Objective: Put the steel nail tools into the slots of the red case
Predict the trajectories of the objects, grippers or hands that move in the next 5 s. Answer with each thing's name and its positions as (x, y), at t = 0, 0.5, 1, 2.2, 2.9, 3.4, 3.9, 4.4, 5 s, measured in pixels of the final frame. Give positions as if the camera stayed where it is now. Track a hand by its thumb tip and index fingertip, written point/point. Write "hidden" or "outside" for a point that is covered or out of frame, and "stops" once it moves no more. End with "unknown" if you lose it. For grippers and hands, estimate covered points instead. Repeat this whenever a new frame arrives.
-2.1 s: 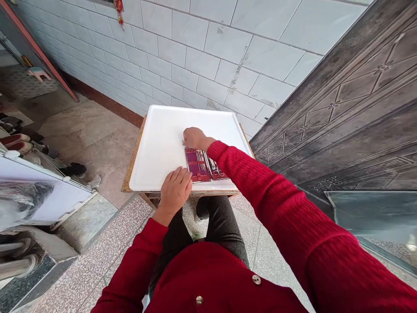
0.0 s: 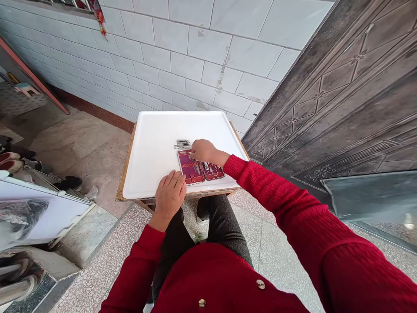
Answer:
slim steel cuticle pusher: (194, 162) (193, 161) hidden (188, 154) (179, 144) (184, 148) stops

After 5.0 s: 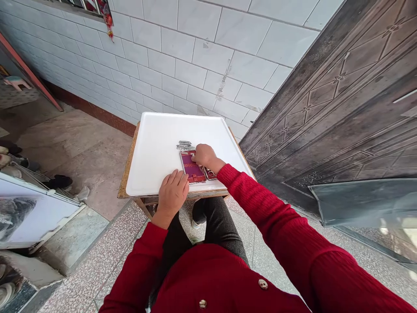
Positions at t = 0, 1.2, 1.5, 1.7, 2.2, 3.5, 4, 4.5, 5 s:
steel cuticle nipper: hidden hidden (209, 162) (210, 157) (211, 145) hidden (217, 142) (213, 144) (214, 145)
left hand: (186, 182)/(189, 175) (185, 182)/(189, 174) (185, 181)/(188, 174) (186, 171)/(186, 166) (190, 146)/(189, 147) (183, 149)/(186, 149) stops
right hand: (194, 159)/(195, 158) (200, 140)/(198, 142) (215, 142)/(214, 144) (210, 144)/(209, 145) (209, 150)/(207, 148) (215, 145)/(214, 147) (216, 142)/(216, 143) (215, 146)/(214, 148) (225, 135)/(223, 138)

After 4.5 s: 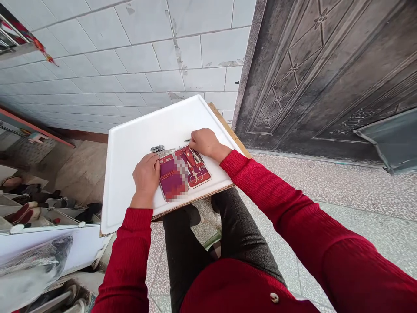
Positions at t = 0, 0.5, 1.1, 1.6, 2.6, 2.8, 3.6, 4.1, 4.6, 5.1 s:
large steel nail clipper: (192, 165) (192, 165) (192, 165) (186, 169) (189, 162) (192, 141) (194, 145) stops
small steel scissors: (195, 176) (195, 176) (195, 176) (195, 176) (195, 176) (195, 176) (196, 178) (197, 177) (199, 184) (201, 144)
right hand: (192, 142)/(193, 143) (200, 123)/(200, 127) (186, 141)/(193, 145) (181, 168)/(195, 168) (193, 160)/(199, 162) (198, 144)/(201, 148) (201, 177)/(202, 180) (204, 177)/(204, 178) (206, 184)/(209, 185) (207, 146)/(209, 145)

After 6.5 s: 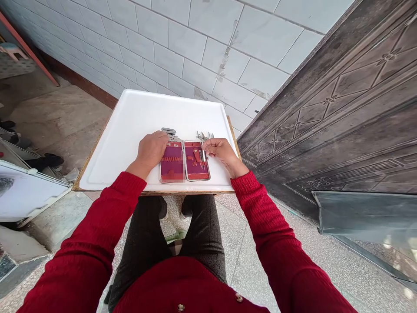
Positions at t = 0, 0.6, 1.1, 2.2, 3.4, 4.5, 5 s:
thin steel pick: (204, 153) (201, 126) (199, 134) hidden hidden hidden hidden
steel tweezers: (201, 156) (201, 156) (201, 156) (199, 156) (206, 132) (205, 134) hidden
left hand: (165, 141)/(169, 145) (166, 140)/(168, 145) (166, 141)/(168, 146) (165, 142)/(168, 147) (165, 141)/(168, 145) (165, 140)/(169, 143) (156, 136)/(163, 133)
right hand: (199, 146)/(204, 148) (202, 126)/(202, 131) (206, 142)/(205, 146) (199, 156)/(199, 155) (208, 125)/(206, 127) (206, 131)/(205, 128) (205, 132)/(204, 128)

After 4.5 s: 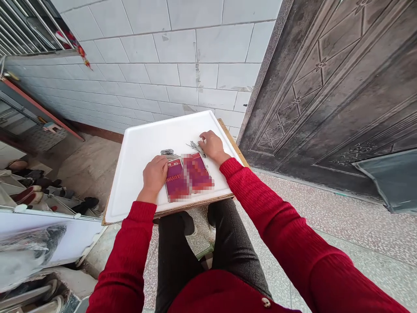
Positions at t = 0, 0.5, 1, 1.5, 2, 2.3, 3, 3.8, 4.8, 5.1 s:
slim steel cuticle pusher: hidden (172, 157) (172, 157) (172, 157) (170, 157) (168, 158) (165, 160) stops
left hand: (165, 163)/(170, 163) (157, 162)/(163, 157) (161, 160)/(164, 159) (163, 156)/(163, 161) (158, 156)/(162, 158) (151, 156)/(155, 159) (155, 159)/(159, 162) (157, 159)/(162, 158) (155, 158)/(158, 163) (155, 159)/(158, 164)
right hand: (201, 142)/(199, 139) (200, 143)/(199, 139) (199, 143)/(198, 140) (200, 143)/(198, 139) (179, 153)/(175, 154) (173, 155)/(174, 158) stops

